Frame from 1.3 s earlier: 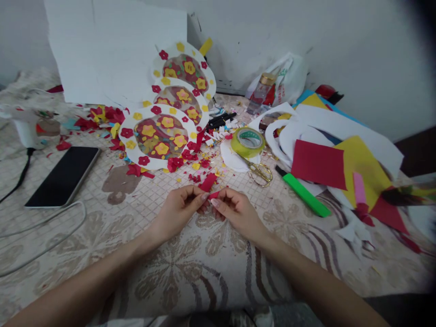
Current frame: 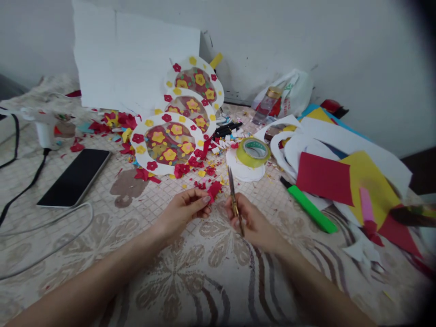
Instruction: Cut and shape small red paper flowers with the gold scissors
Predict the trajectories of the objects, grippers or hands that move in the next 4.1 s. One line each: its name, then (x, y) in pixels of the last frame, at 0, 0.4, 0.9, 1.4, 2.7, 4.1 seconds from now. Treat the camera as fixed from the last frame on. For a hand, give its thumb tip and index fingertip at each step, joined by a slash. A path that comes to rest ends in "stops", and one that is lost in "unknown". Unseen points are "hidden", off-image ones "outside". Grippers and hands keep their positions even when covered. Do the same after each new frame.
gold scissors: (234, 202) (224, 214) (222, 217) (221, 217) (227, 207) (237, 202)
right hand: (228, 218)/(227, 211) (220, 227)/(226, 233) (217, 229)/(225, 235) (219, 226)/(225, 235) (227, 212)/(229, 225) (221, 212)/(222, 213)

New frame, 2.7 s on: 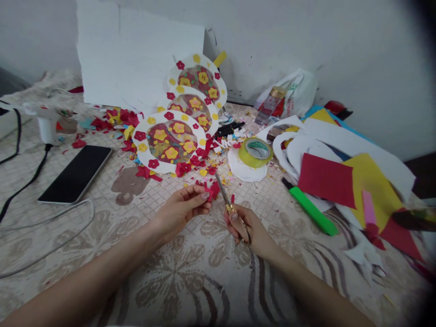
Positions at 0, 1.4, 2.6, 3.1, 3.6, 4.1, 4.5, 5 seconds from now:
gold scissors: (229, 206) (238, 202) (263, 183) stops
small red paper piece: (210, 195) (215, 202) (221, 208) (220, 208) (220, 209) (217, 210) (218, 212) (220, 214)
left hand: (210, 196)/(207, 194) (219, 206)/(215, 205) (221, 209)/(221, 213) (220, 209)/(219, 212) (220, 210)/(219, 212) (217, 211)/(218, 206) (214, 215)/(211, 209) (215, 215)/(217, 214)
right hand: (229, 212)/(230, 225) (223, 212)/(223, 212) (226, 209)/(221, 208) (225, 214)/(222, 213) (222, 213)/(224, 219) (224, 212)/(223, 213) (228, 213)/(221, 208) (229, 214)/(222, 213)

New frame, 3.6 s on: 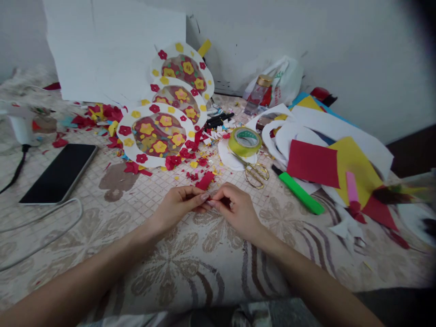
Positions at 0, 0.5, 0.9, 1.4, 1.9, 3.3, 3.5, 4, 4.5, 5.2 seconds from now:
left hand: (209, 198)/(209, 200) (207, 199)/(208, 195) (204, 204)/(201, 198) (205, 203)/(207, 202) (207, 201)/(206, 197) (210, 203)/(209, 208) (210, 203)/(210, 207) stops
right hand: (212, 201)/(214, 206) (214, 200)/(213, 201) (218, 201)/(211, 197) (219, 202)/(212, 200) (214, 202)/(212, 198) (214, 200)/(210, 197) (215, 201)/(212, 200) (218, 199)/(209, 200) (217, 199)/(211, 197) (213, 200)/(215, 203)

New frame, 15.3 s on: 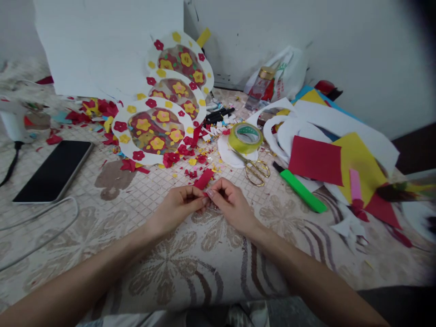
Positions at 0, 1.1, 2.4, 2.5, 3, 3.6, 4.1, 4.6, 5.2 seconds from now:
right hand: (210, 192)/(213, 198) (212, 193)/(212, 198) (212, 198)/(211, 202) (211, 198)/(211, 201) (211, 194)/(213, 196) (212, 194)/(212, 196) (212, 188)/(210, 190) (210, 190)/(210, 195) (211, 193)/(209, 191)

